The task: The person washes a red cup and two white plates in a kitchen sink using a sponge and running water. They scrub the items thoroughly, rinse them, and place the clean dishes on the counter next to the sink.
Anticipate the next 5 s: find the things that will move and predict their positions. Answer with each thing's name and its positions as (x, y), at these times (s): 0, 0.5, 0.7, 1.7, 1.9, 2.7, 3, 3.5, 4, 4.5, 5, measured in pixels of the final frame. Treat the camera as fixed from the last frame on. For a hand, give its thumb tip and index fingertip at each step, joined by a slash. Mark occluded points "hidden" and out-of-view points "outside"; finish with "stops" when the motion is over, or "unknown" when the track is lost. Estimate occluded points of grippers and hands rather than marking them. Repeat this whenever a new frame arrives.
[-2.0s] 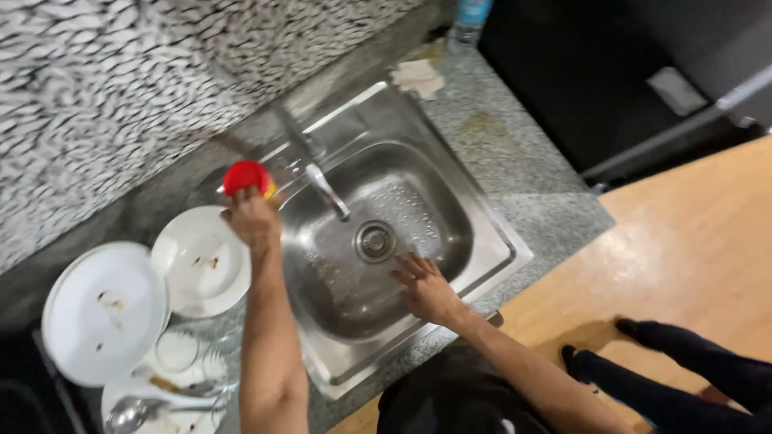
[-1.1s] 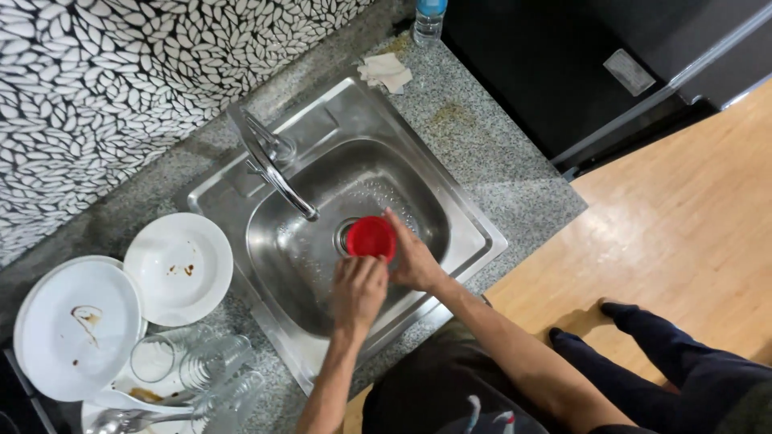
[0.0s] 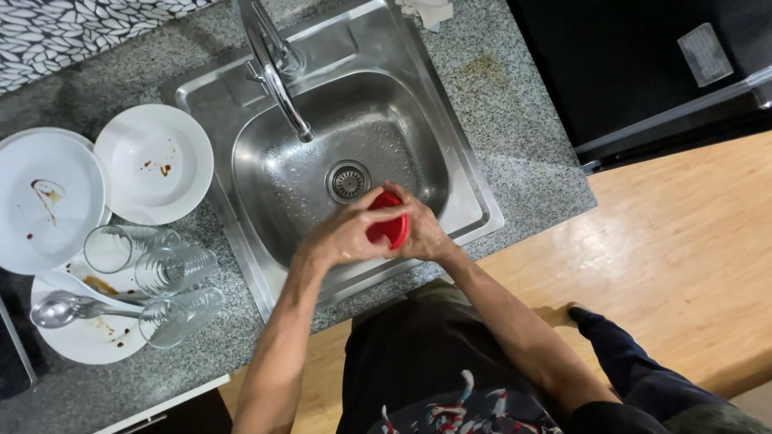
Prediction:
red and yellow plastic tub with white inside: (401, 224) (390, 232) (387, 239) (343, 254) (348, 250) (307, 264) (324, 237) (312, 249) (313, 242) (242, 315) (236, 307)
round red lid: (387, 221) (378, 230) (371, 237) (296, 262) (277, 281) (235, 116) stops
yellow and green sponge: hidden hidden hidden (342, 254) (348, 250) (315, 254) (277, 255) (317, 240) (270, 270) (190, 379) (200, 365)
left hand: (391, 246)/(408, 215) (389, 262)/(394, 212) (382, 265)/(379, 209) (301, 274)/(278, 232) (287, 294)/(247, 283) (318, 263)/(312, 252) (273, 264)/(267, 257) (317, 250)/(319, 244) (263, 280)/(260, 264) (156, 392)/(183, 347) (158, 372)/(197, 330)
right hand: (375, 251)/(386, 184) (369, 264)/(368, 193) (362, 269)/(357, 212) (351, 289)/(335, 224) (348, 286)/(347, 221) (307, 280)/(309, 236) (320, 271)/(335, 203) (305, 284)/(319, 216) (312, 278)/(321, 211) (262, 339)/(233, 284) (255, 329)/(238, 283)

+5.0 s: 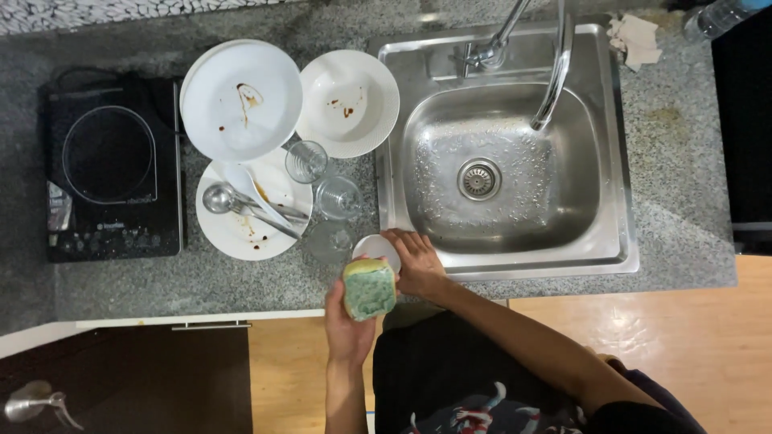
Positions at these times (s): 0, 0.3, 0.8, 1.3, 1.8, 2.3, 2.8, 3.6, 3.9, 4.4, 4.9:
red and yellow plastic tub with white inside: (376, 252) (414, 206) (422, 72) (416, 63) stops
yellow and green sponge: (369, 288) (391, 272) (394, 287) (383, 289) (391, 295) (397, 296) (412, 295) (441, 206) (452, 192) (465, 62) (457, 63)
white deep plate with textured rim: (345, 104) (345, 104) (345, 104) (345, 104) (345, 99) (353, 93) (380, 86) (514, 172) (529, 173) (540, 168) (532, 160)
left hand: (340, 279)/(369, 258) (365, 260)/(394, 242) (367, 274)/(398, 258) (355, 279)/(383, 258) (362, 284)/(392, 266) (371, 283)/(401, 267) (389, 281)/(417, 265) (450, 189)/(429, 176) (450, 169)/(445, 167) (475, 57)/(472, 35) (473, 55)/(467, 44)
right hand: (380, 278)/(384, 232) (403, 231)/(435, 182) (401, 94)/(453, 54) (402, 104)/(426, 100) (375, 117)/(384, 110) (384, 106)/(390, 98) (421, 107)/(423, 96) (556, 198)/(561, 200) (572, 197)/(576, 200) (582, 188)/(586, 192) (574, 179)/(576, 181)

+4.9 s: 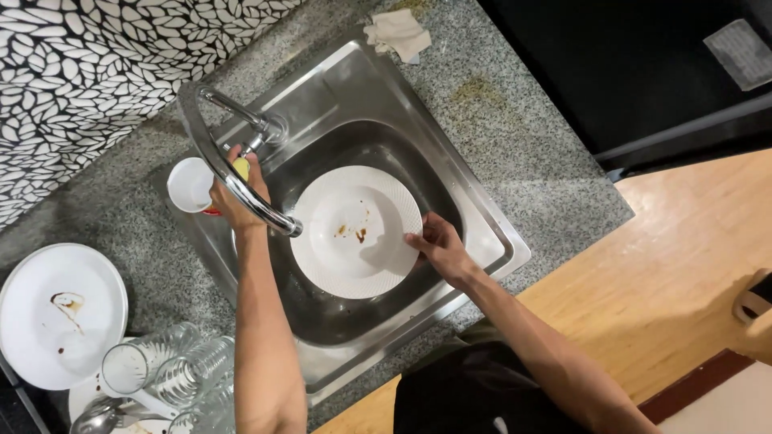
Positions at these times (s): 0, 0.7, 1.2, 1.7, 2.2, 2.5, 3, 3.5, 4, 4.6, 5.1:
yellow and green sponge: (240, 170) (251, 223) (320, 302) (317, 310) (323, 312) (318, 329) (318, 343) (319, 343) (318, 288) (405, 256) (415, 267)
white deep plate with textured rim: (356, 231) (354, 221) (338, 238) (330, 241) (338, 246) (326, 263) (321, 276) (323, 271) (371, 232) (370, 262) (374, 263)
left hand: (249, 153)/(237, 147) (272, 200)/(256, 197) (324, 282)/(313, 275) (315, 287)/(310, 274) (333, 294)/(322, 291) (316, 298)/(306, 296) (319, 323)/(298, 309) (309, 320)/(303, 304) (331, 280)/(304, 288) (415, 262)/(406, 237) (422, 279)/(413, 242)
right hand: (401, 234)/(408, 231) (402, 222)/(408, 217) (371, 205)/(374, 182) (288, 267)/(274, 231) (310, 228)/(314, 183) (320, 197)/(305, 177) (284, 170)/(241, 153) (308, 197)/(315, 184) (382, 222)/(380, 214) (408, 231)/(403, 257) (419, 236)/(413, 259)

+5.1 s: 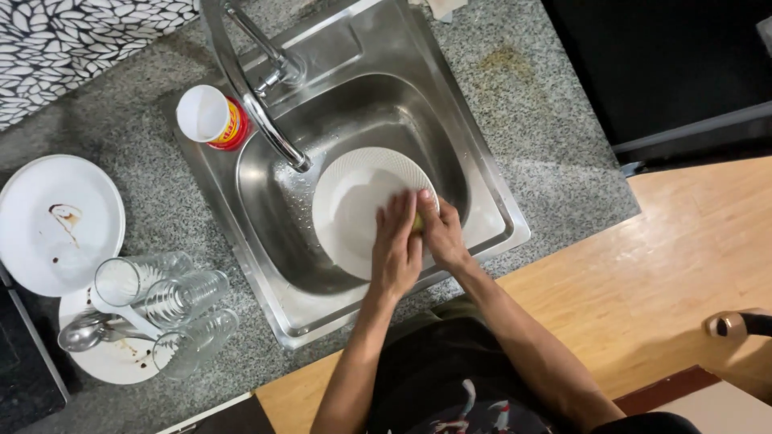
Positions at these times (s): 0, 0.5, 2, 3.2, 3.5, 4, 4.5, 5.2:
yellow and green sponge: (415, 221) (346, 161) (341, 180) (343, 216) (406, 239) (396, 275) (409, 277) (411, 204)
white deep plate with textured rim: (374, 213) (367, 229) (360, 238) (375, 217) (372, 227) (376, 222) (387, 216) (374, 230)
left hand: (420, 234)/(417, 195) (360, 148)/(349, 174) (358, 173)/(340, 163) (347, 226)/(352, 216) (412, 259)/(414, 236) (401, 282)/(406, 268) (412, 284)/(420, 270) (417, 210)/(417, 199)
right hand: (423, 192)/(413, 215) (389, 214)/(389, 225) (384, 241)/(383, 229) (404, 241)/(407, 217) (415, 212)/(407, 224) (422, 210)/(415, 217) (438, 202)/(420, 213) (404, 247)/(404, 226)

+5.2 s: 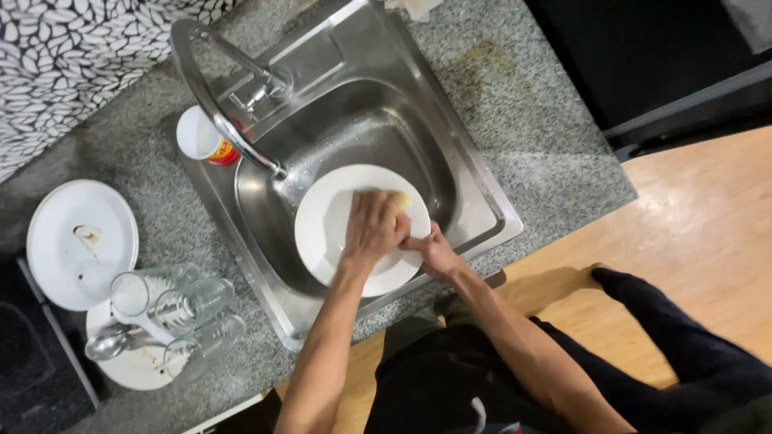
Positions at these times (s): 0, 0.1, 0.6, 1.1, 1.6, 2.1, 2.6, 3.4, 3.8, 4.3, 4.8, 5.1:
yellow and green sponge: (396, 203) (363, 186) (360, 169) (302, 145) hidden hidden hidden hidden hidden (287, 220) hidden hidden
white deep plate with textured rim: (362, 230) (363, 231) (344, 218) (357, 200) (367, 175) (355, 182) (352, 212) (359, 180) (355, 205) (363, 210) (327, 256) (347, 248)
left hand: (403, 208)/(402, 198) (385, 185)/(373, 172) (378, 156)/(370, 165) (301, 120)/(311, 151) (335, 186)/(312, 154) (351, 194)/(329, 163) (299, 148)/(302, 164) (321, 178)/(296, 151) (348, 152)/(320, 121) (283, 185)/(299, 181) (289, 204)/(297, 177) (251, 238)/(257, 197)
right hand: (393, 245)/(392, 225) (392, 246)/(389, 224) (381, 234)/(375, 215) (388, 226)/(375, 208) (397, 178)/(394, 177) (418, 164)/(388, 187) (377, 214)/(375, 190) (385, 184)/(378, 186) (414, 191)/(392, 206) (379, 191)/(404, 194) (325, 230)/(351, 231) (345, 237)/(360, 232)

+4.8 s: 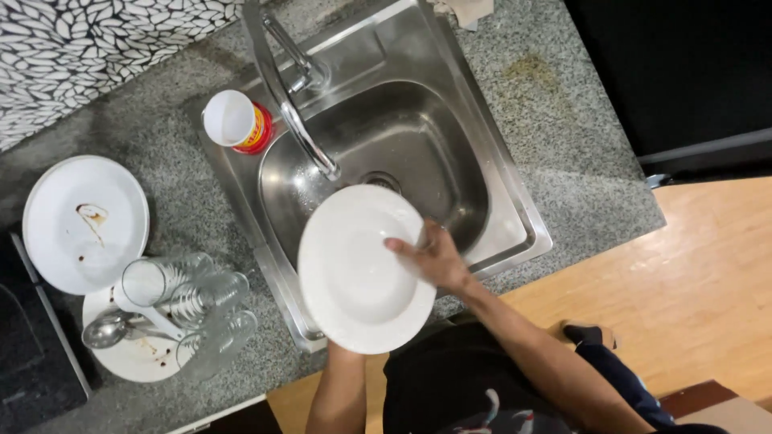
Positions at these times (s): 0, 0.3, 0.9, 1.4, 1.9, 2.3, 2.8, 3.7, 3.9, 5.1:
white deep plate with textured rim: (367, 269) (381, 260) (360, 248) (352, 261) (358, 260) (367, 263) (386, 245) (391, 252) (403, 264) (399, 285)
left hand: (341, 215)/(349, 187) (300, 247)/(304, 204) (286, 217)/(300, 214) (297, 215)/(313, 220) (291, 202)/(308, 217) (304, 203)/(322, 228) (315, 233)/(302, 196) (428, 239)/(413, 199) (353, 209)/(350, 202) (366, 223)/(369, 247)
right hand: (370, 243)/(389, 243) (383, 249)/(392, 243) (415, 232)/(400, 224) (376, 281)/(393, 296) (383, 280)/(398, 297) (391, 281)/(403, 299) (408, 238)/(425, 240) (431, 229)/(425, 243) (420, 243)/(418, 259) (389, 296)/(415, 289)

